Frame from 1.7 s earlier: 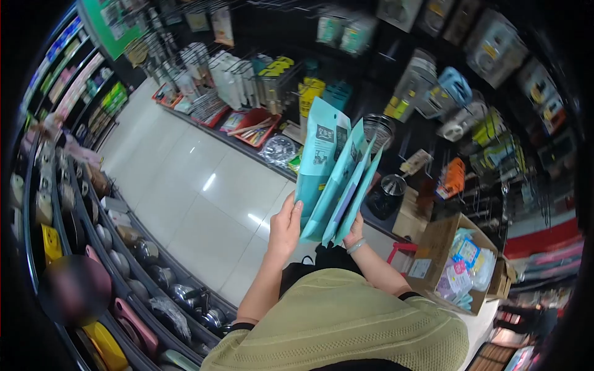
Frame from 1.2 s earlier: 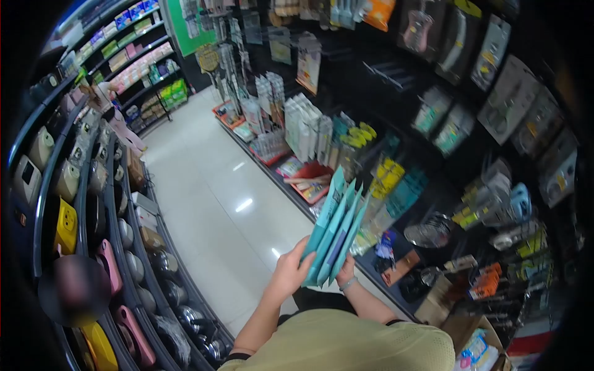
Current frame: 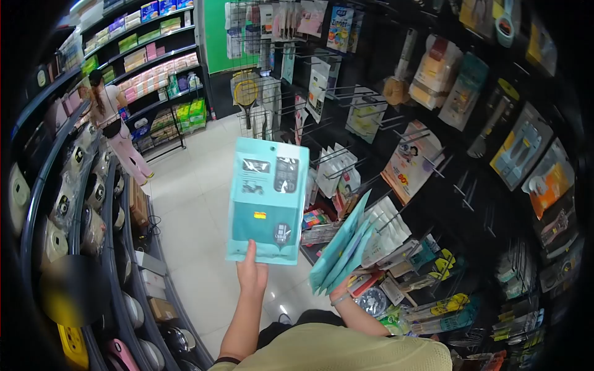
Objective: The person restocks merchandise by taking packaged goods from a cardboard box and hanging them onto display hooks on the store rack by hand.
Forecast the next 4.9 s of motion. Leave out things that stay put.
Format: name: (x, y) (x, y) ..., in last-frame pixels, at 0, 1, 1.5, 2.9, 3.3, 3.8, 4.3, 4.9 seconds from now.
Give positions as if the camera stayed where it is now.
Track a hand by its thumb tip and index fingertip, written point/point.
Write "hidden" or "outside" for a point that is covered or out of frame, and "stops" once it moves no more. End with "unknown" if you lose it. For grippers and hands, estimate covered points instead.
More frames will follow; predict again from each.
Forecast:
teal packaged cleaning towel: (267, 201) (259, 71) (254, 61) (299, 45) stops
teal packaged cleaning towel: (339, 240) (290, 123) (279, 116) (284, 102) (259, 81) (240, 51) (253, 54) (263, 44)
teal package with purple towel: (347, 252) (290, 125) (276, 119) (280, 109) (258, 97) (253, 94) (256, 99) (266, 97)
teal packaged cleaning towel: (355, 260) (308, 170) (296, 160) (296, 151) (279, 138) (274, 135) (279, 139) (286, 138)
left hand: (252, 242)/(249, 231) (249, 107)/(249, 105) (251, 87)/(254, 86) (267, 87)/(279, 92) (255, 118)/(260, 117) (249, 86)/(257, 87) (262, 84)/(270, 85) (283, 89)/(289, 97)
right hand: (347, 258)/(337, 250) (300, 166)/(296, 160) (290, 156)/(291, 150) (283, 149)/(292, 148) (267, 140)/(276, 137) (261, 139)/(270, 137) (265, 141)/(275, 140) (272, 141)/(282, 142)

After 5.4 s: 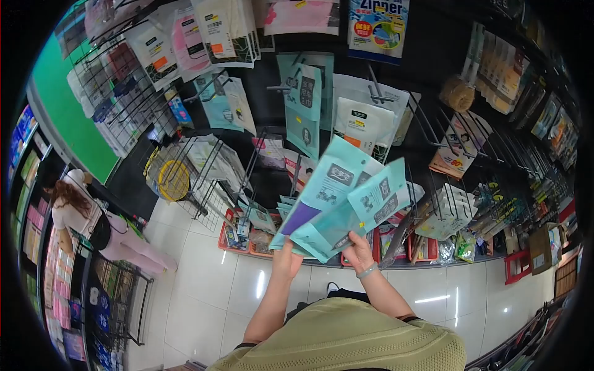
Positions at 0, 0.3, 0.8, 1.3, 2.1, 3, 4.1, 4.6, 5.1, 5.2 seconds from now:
teal package with purple towel: (321, 193) (285, 170) (298, 160) (311, 124) (316, 86) (316, 86) hidden hidden hidden hidden
teal packaged cleaning towel: (353, 211) (350, 213) (353, 220) (364, 218) (370, 209) (285, 153) (300, 108) stops
left hand: (289, 235)/(292, 222) (251, 212)/(261, 200) (249, 199)/(261, 186) (265, 163)/(272, 152) (271, 209)/(295, 188) (270, 198)/(264, 187) (287, 166)/(292, 167) (392, 275)/(392, 274) (444, 281)/(442, 282) (439, 282)/(434, 284)
right hand: (350, 233)/(348, 216) (350, 237)/(346, 221) (351, 245)/(348, 228) (361, 243)/(359, 226) (364, 235)/(367, 216) (333, 240)/(330, 216) (360, 269)/(356, 256) (376, 278)/(368, 276) (488, 308)/(481, 299) (496, 313)/(490, 306)

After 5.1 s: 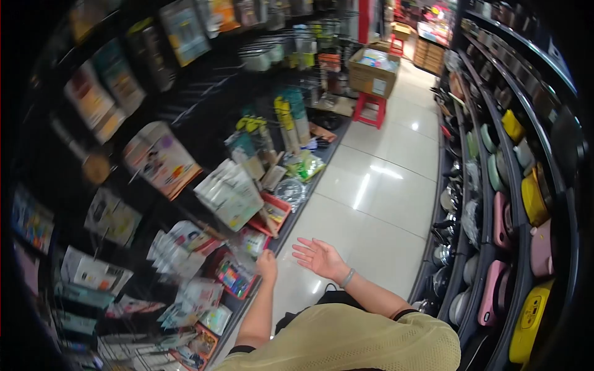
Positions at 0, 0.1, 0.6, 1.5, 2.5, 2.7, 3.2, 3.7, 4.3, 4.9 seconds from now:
blue pack of yellow gloves: hidden hidden (369, 61) (369, 61) (369, 61) (369, 61) (369, 61) (369, 61) (368, 61) (369, 44)
left hand: (270, 253)/(272, 254) (275, 253)/(275, 257) (290, 251)/(288, 252) (338, 144)/(338, 144) (365, 76)/(366, 78) (371, 69)/(372, 71) (375, 61)/(375, 63) (376, 61)/(376, 63) (367, 62)/(367, 63) (369, 59)/(365, 60)
right hand: (315, 239)/(299, 240) (340, 222)/(325, 225) (374, 167)/(363, 167) (423, 106)/(418, 105) (388, 53)/(386, 55) (386, 54)/(389, 57) (384, 68)/(388, 68) (388, 65)/(393, 68) (377, 55)/(382, 57) (375, 39)/(377, 40)

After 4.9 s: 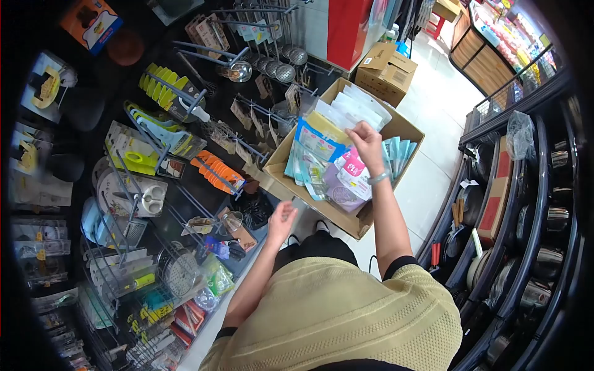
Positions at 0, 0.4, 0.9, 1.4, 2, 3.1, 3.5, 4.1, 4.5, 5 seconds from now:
blue pack of yellow gloves: (325, 135) (297, 205) (249, 259) (228, 349) outside outside outside outside outside outside
blue pack of yellow gloves: hidden hidden (258, 249) (227, 345) outside outside outside outside stops
blue pack of yellow gloves: hidden hidden hidden (228, 339) outside outside outside outside outside hidden
left hand: (298, 212)/(290, 203) (286, 230)/(267, 198) (252, 274)/(241, 264) (238, 357)/(223, 350) outside outside outside outside outside outside
right hand: (348, 132)/(355, 137) (324, 183)/(334, 181) (261, 249)/(248, 234) (231, 354)/(226, 345) outside outside outside outside outside outside

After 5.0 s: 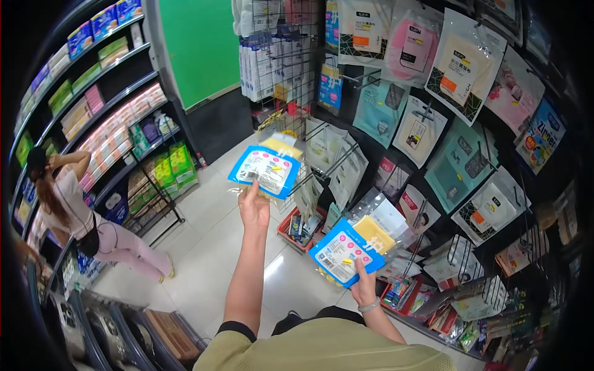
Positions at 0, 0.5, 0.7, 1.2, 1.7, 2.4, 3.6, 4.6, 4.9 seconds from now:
blue pack of yellow gloves: (268, 164) (261, 104) (263, 91) (275, 94) (300, 86) (314, 71) (314, 71) hidden hidden
blue pack of yellow gloves: (357, 243) (335, 213) (329, 197) (339, 180) (347, 179) (331, 160) (279, 92) (311, 70) (305, 74)
blue pack of yellow gloves: hidden hidden hidden hidden hidden (363, 185) (334, 183) (339, 183) (312, 157)
left hand: (256, 182)/(252, 172) (246, 127)/(242, 118) (247, 114)/(243, 106) (256, 126)/(253, 119) (291, 111)/(287, 104) (305, 116)/(310, 118) (267, 71)/(270, 75) (317, 90)/(307, 86) (311, 121)/(311, 123)
right hand: (359, 261)/(361, 249) (340, 232)/(342, 223) (333, 216)/(334, 207) (342, 199)/(342, 193) (349, 199)/(355, 194) (335, 183)/(346, 177) (339, 182)/(336, 179) (344, 185)/(343, 184) (319, 172)/(320, 172)

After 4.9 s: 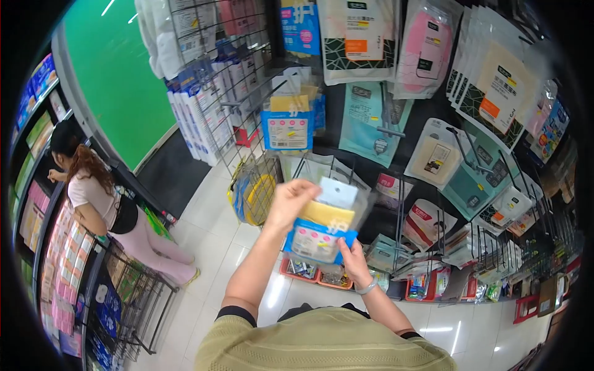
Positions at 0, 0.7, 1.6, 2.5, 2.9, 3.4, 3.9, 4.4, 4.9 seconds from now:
blue pack of yellow gloves: (323, 225) (256, 165) (297, 112) hidden hidden hidden hidden hidden hidden
left hand: (317, 190)/(317, 191) (229, 117)/(232, 125) (269, 111)/(259, 107) (468, 326)/(467, 324) (411, 317)/(409, 314) (508, 317)/(509, 318) (502, 307)/(501, 305) (520, 303)/(518, 303) (538, 298)/(537, 299)
right hand: (339, 241)/(336, 236) (333, 247)/(329, 237) (385, 294)/(386, 286) (488, 364)/(488, 356) (501, 360)/(499, 356) (525, 346)/(524, 344) unknown

